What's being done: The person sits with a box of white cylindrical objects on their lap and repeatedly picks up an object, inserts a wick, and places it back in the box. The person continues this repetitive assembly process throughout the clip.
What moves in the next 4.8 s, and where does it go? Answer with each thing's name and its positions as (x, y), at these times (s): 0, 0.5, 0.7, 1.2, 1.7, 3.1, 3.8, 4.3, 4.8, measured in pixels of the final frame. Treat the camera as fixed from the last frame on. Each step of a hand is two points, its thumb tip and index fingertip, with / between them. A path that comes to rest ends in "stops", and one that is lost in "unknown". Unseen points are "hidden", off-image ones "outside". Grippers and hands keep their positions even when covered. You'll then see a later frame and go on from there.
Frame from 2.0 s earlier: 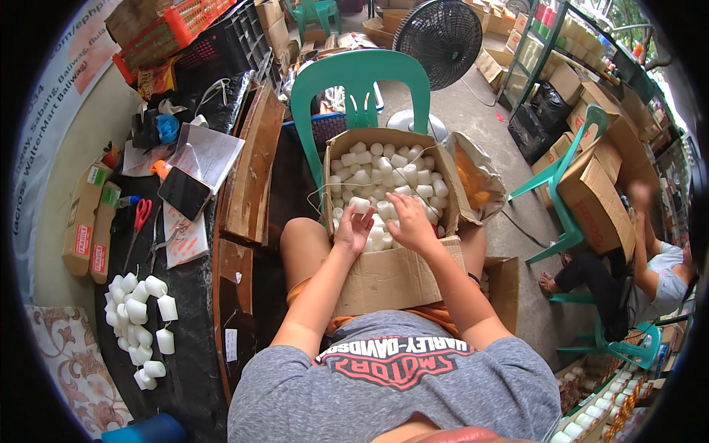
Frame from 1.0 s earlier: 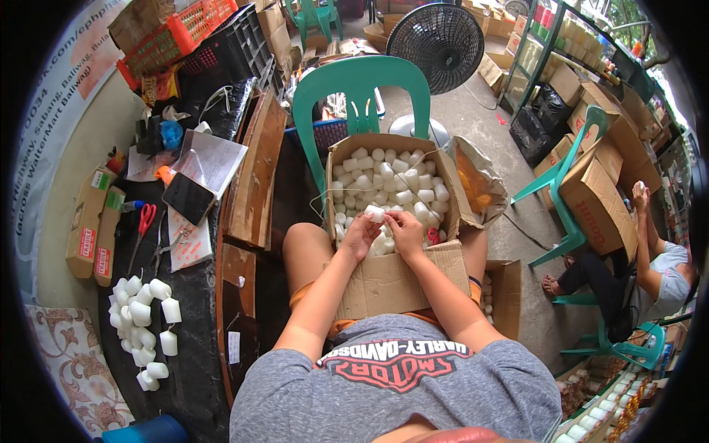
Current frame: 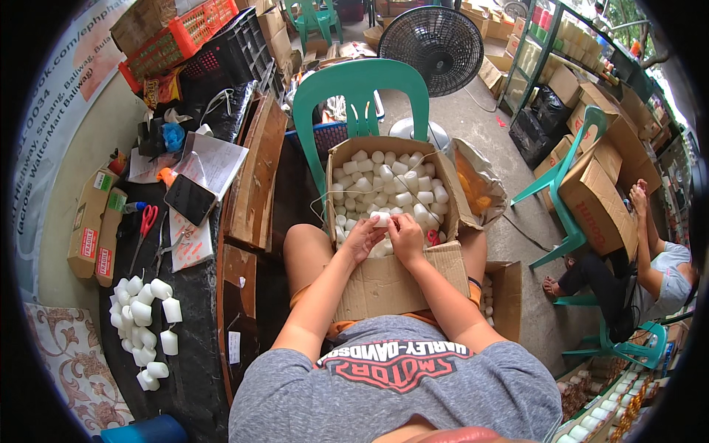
long wick string: (391, 219) (388, 219) (388, 219) (390, 219) (390, 218) (388, 221) (390, 217) (474, 260) (427, 213)
right hand: (391, 220)/(393, 219) (387, 222)/(388, 219) (388, 221)/(390, 218) (389, 220)/(391, 219) (391, 220)/(393, 217) (389, 222)/(390, 220) (388, 214)/(388, 211) (553, 365)/(570, 355) (386, 227)/(399, 204)

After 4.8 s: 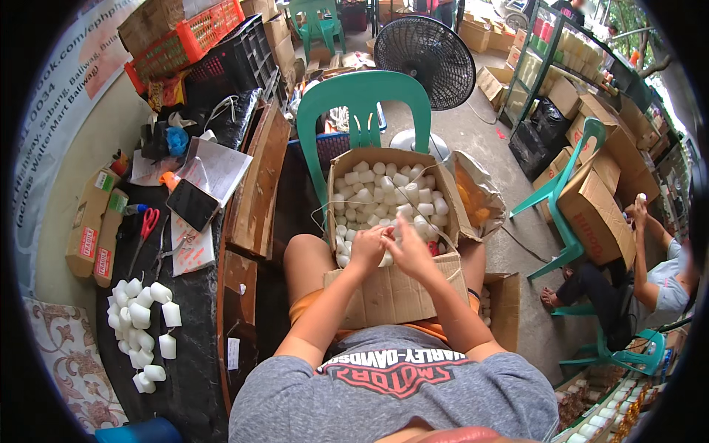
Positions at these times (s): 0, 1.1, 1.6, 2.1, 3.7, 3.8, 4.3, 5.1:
long wick string: (427, 225) (387, 227) (387, 232) stops
right hand: (386, 238)/(399, 215) (387, 232)/(389, 230) (390, 235)/(390, 231) (385, 241)/(385, 236) stops

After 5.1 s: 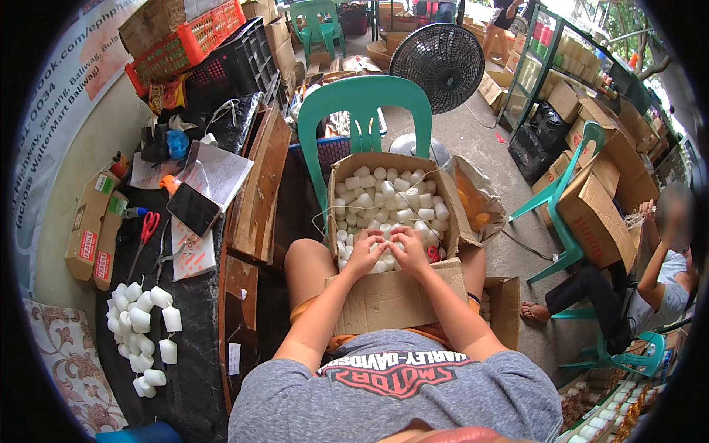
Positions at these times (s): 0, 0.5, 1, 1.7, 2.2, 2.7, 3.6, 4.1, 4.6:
white cylindrical candle: hidden hidden hidden hidden hidden hidden hidden (370, 204) (372, 235)
long wick string: (387, 243) (390, 245) (401, 243) (431, 231) (431, 233) (422, 232) (477, 251) (459, 243) (388, 234)
left hand: (386, 245)/(385, 243) (381, 242)/(379, 239) (372, 235)/(369, 234) (385, 244)/(388, 240) (388, 246)/(390, 243) (375, 235)/(372, 235) (369, 205)/(370, 197) (374, 205)/(363, 200) (362, 228)/(368, 231)
right hand: (389, 245)/(391, 244) (396, 247)/(401, 257) (434, 262)/(428, 271) (491, 218)/(480, 235) (498, 219)/(485, 234) (495, 243)/(482, 240) (588, 264)/(585, 234) (519, 225)/(507, 217) (392, 244)/(384, 234)

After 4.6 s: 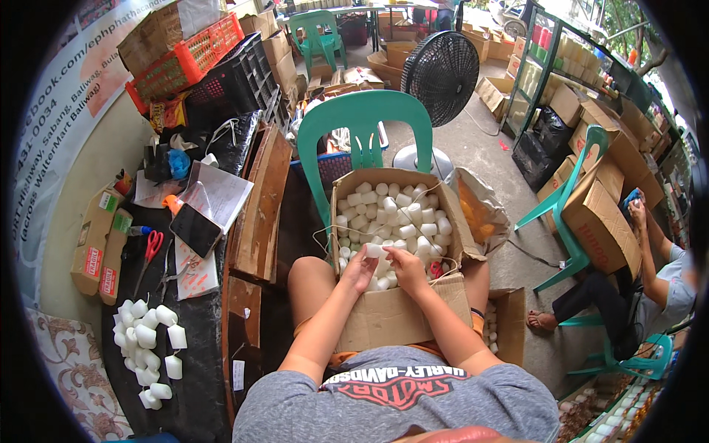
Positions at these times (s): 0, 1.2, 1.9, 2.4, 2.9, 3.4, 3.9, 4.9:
left hand: (365, 245)/(370, 247) (371, 244)/(378, 247) stops

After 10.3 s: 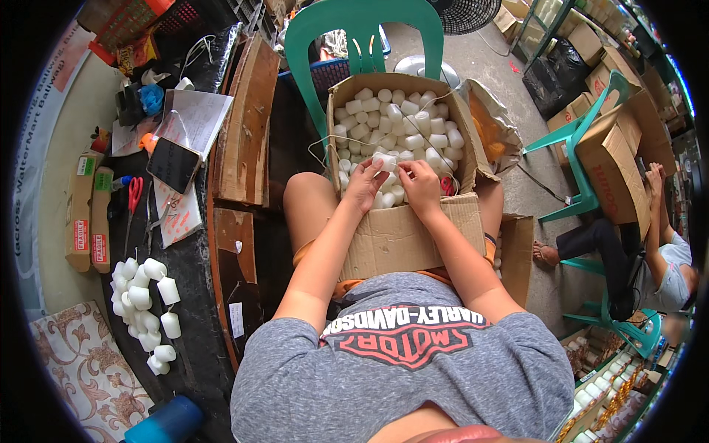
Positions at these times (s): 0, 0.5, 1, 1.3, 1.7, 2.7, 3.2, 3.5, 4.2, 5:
white cylindrical candle: (384, 162) (385, 163) (387, 165) (389, 165) (389, 165) (386, 186) (379, 183) stops
long wick string: (399, 164) (399, 165) (400, 168) (402, 170) (401, 169) (394, 161) (405, 173) (406, 173) (413, 187) (416, 202)
small pink-handled scissors: (446, 185) (446, 185) (446, 185) (446, 185) (446, 185) (446, 185) (447, 190) (447, 192) (447, 199) (464, 201)
left hand: (378, 161)/(377, 159) (383, 162)/(377, 158) (384, 163)/(380, 159) (385, 164)/(380, 160) (387, 164)/(381, 160) (392, 167)/(396, 168) (385, 164)/(390, 157) (380, 161)/(382, 161) stops
right hand: (402, 171)/(402, 166) (401, 172)/(403, 169) (400, 172)/(403, 169) (400, 173)/(405, 170) (400, 173)/(404, 170) (400, 159)/(397, 160) (440, 190)/(445, 184) (439, 176)/(446, 172) (448, 202)/(456, 192) (472, 193)/(480, 187)

